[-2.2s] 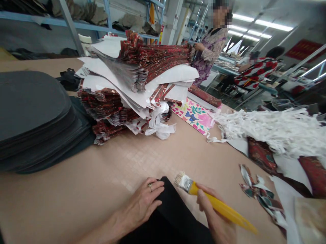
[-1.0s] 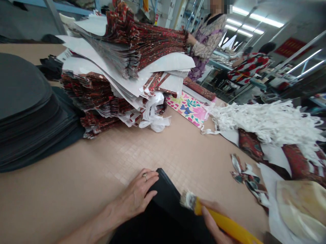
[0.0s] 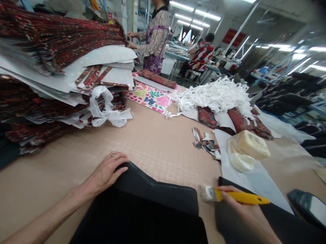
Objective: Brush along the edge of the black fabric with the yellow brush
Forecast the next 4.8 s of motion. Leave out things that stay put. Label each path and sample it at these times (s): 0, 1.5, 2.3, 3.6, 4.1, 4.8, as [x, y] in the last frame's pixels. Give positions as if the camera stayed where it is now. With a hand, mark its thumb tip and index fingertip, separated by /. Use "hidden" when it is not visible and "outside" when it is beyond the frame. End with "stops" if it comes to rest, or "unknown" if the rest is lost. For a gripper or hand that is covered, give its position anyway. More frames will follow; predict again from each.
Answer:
yellow brush: [233, 197] [197, 192] [148, 171] [211, 215] [217, 223] [216, 216]
black fabric: [145, 214] [145, 212] [136, 212] [143, 228] [141, 229] [147, 237]
left hand: [127, 167]/[130, 163] [121, 169]/[121, 175] [122, 171]/[131, 156] [120, 185]/[122, 182] [114, 184]/[118, 184] [121, 192]/[128, 170]
right hand: [221, 190]/[218, 188] [184, 197]/[183, 184] [138, 177]/[136, 169] [199, 219]/[195, 203] [202, 227]/[201, 209] [201, 221]/[202, 200]

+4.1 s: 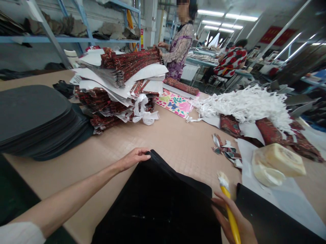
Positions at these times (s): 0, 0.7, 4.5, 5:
black fabric: [160, 205] [164, 213] [158, 199] [158, 210]
left hand: [153, 157]/[154, 160] [155, 166]/[157, 154] [104, 243]/[109, 196] [142, 185]/[149, 175]

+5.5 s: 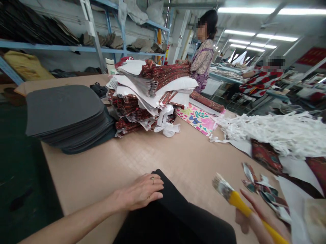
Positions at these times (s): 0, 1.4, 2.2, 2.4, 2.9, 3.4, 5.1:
yellow brush: [243, 207] [201, 196] [225, 217] outside [192, 180] [198, 192] [230, 212]
left hand: [164, 196]/[168, 195] [156, 189]/[160, 184] [161, 183]/[163, 181] [163, 182]/[164, 180] [158, 188]/[162, 186] [159, 185]/[162, 185] [156, 197]/[165, 189]
right hand: [249, 213]/[239, 191] [188, 186]/[183, 187] [217, 210]/[212, 208] [276, 242]/[271, 236] [182, 175]/[179, 173] [192, 188]/[187, 189] [217, 205]/[210, 194]

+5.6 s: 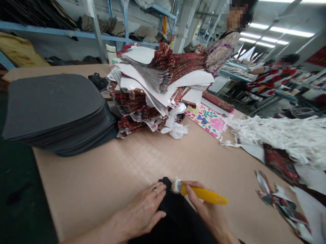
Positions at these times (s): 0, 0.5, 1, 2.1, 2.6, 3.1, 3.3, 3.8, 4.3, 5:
yellow brush: [199, 193] [221, 217] [252, 241] outside outside outside [198, 189] [185, 186] [221, 228] outside
black fabric: [176, 222] [176, 222] [176, 222] [187, 241] outside [175, 231] [175, 231] [175, 231] [175, 231] outside
left hand: [161, 215]/[169, 192] [162, 213]/[169, 193] [167, 202]/[170, 190] [178, 187]/[179, 190] [184, 227]/[183, 236] [163, 211]/[170, 198] [161, 213]/[167, 192] [161, 213]/[166, 190] [162, 205]/[167, 192] [174, 187]/[178, 183]
right hand: [182, 184]/[179, 184] [203, 206]/[197, 205] [234, 231]/[224, 224] outside/[281, 243] outside [228, 215]/[215, 202] [186, 181]/[181, 178] [177, 184]/[173, 182] [206, 219]/[200, 214] outside

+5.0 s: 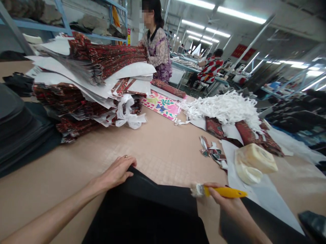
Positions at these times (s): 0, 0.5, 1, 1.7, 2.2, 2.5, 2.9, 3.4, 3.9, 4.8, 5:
yellow brush: [219, 192] [168, 177] [178, 180] [189, 191] [209, 206] [180, 188] [145, 166] [133, 165] [150, 175] [225, 189] [218, 183]
black fabric: [150, 216] [141, 211] [143, 211] [149, 222] [146, 231] [142, 219] [131, 202] [131, 202] [131, 202] [151, 213] [148, 214]
left hand: [131, 173]/[135, 168] [127, 168]/[131, 164] [128, 169]/[130, 168] [123, 176]/[130, 174] [114, 209]/[119, 211] [126, 199]/[134, 191] [121, 204]/[123, 178] [122, 205]/[123, 177] [123, 200]/[125, 176] [133, 174]/[136, 171] [132, 174]/[133, 171]
right hand: [208, 187]/[204, 185] [158, 175]/[155, 173] [174, 178]/[170, 179] [180, 195]/[175, 183] [200, 225]/[193, 217] unknown

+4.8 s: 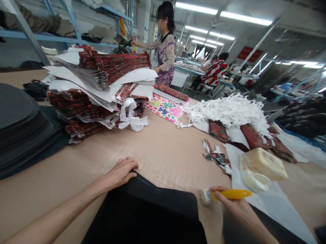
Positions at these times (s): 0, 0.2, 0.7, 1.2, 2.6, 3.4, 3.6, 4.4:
yellow brush: [227, 195] [218, 187] [227, 193] [181, 179] hidden [139, 174] [165, 191] [178, 189]
black fabric: [150, 215] [148, 215] [143, 213] [141, 208] [143, 207] [143, 207] [143, 207] [145, 217]
left hand: [134, 175]/[137, 172] [133, 175]/[134, 172] [129, 173]/[132, 170] [127, 169]/[129, 171] [121, 202]/[127, 184] [121, 201]/[124, 177] [121, 200]/[123, 178] [133, 179]/[136, 176]
right hand: [213, 190]/[210, 188] [206, 184]/[200, 181] [211, 188]/[209, 186] [165, 176]/[164, 174] unknown

